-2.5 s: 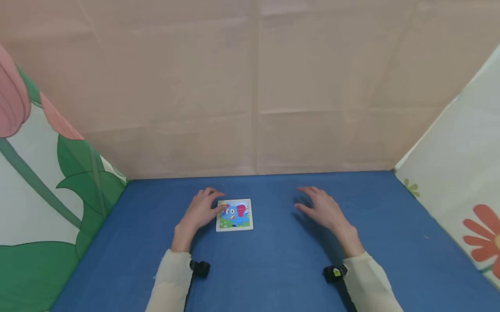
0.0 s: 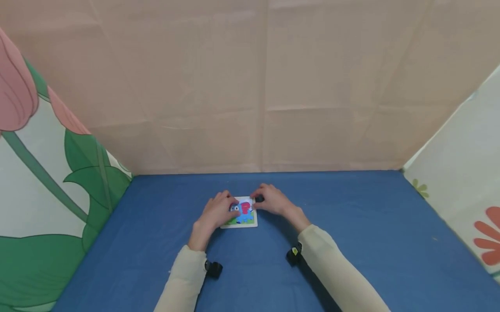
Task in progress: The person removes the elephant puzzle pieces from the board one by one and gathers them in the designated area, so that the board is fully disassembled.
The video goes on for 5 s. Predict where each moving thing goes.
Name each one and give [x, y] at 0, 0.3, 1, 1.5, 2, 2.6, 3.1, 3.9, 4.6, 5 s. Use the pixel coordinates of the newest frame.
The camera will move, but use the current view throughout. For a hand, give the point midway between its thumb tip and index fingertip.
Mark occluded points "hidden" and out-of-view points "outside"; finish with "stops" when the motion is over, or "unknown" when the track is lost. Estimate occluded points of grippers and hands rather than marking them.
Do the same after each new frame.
pale blue and red corner puzzle piece: [248, 203] [248, 203] [247, 203] [247, 202] [249, 203] [261, 201] [274, 201] [288, 198] [299, 198] [300, 199]
right hand: [260, 202] [260, 203] [257, 204] [257, 204] [259, 206] [271, 203] [284, 202] [299, 198] [310, 198] [311, 198]

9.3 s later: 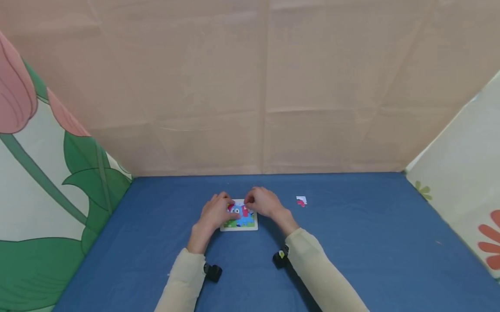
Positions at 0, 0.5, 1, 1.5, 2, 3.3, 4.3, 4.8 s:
light blue edge puzzle piece with red tabs: [239, 205] [239, 204] [241, 202] [250, 201] [260, 203] [285, 197] stops
right hand: [254, 205] [254, 204] [256, 203] [265, 201] [276, 202] [301, 197] stops

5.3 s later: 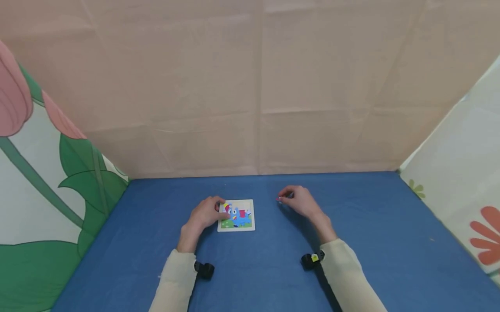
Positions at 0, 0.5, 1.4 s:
right hand: [288, 198] [280, 200] [255, 203]

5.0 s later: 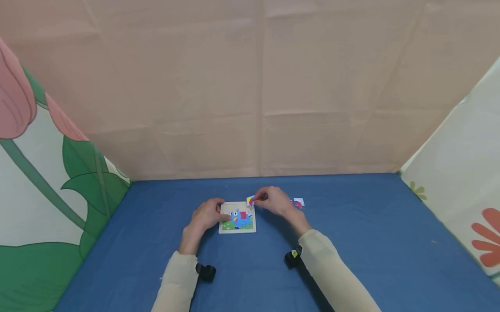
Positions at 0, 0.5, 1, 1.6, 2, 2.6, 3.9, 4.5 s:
yellow and red corner puzzle piece: [251, 202] [264, 201] [269, 202] [269, 203] hidden hidden [269, 202] [269, 202]
left hand: [236, 209] [236, 209] [236, 210] [236, 210] [242, 215] [247, 219] stops
right hand: [264, 202] [277, 201] [283, 202] [281, 201] [272, 204] [259, 212] stops

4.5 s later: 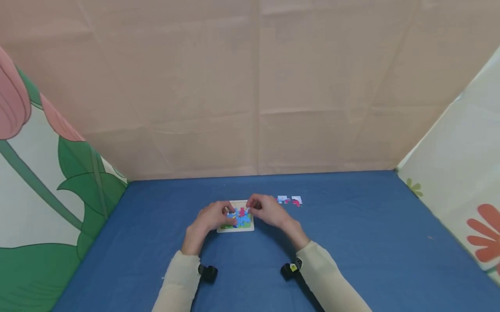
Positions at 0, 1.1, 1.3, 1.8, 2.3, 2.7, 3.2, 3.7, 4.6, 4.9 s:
red and blue edge puzzle piece: [245, 211] [248, 208] [254, 206] [270, 205] [278, 207] [288, 211] [297, 212] stops
right hand: [257, 210] [261, 206] [267, 204] [282, 202] [291, 204] [301, 206] [311, 207] [314, 207] [305, 205] [301, 206]

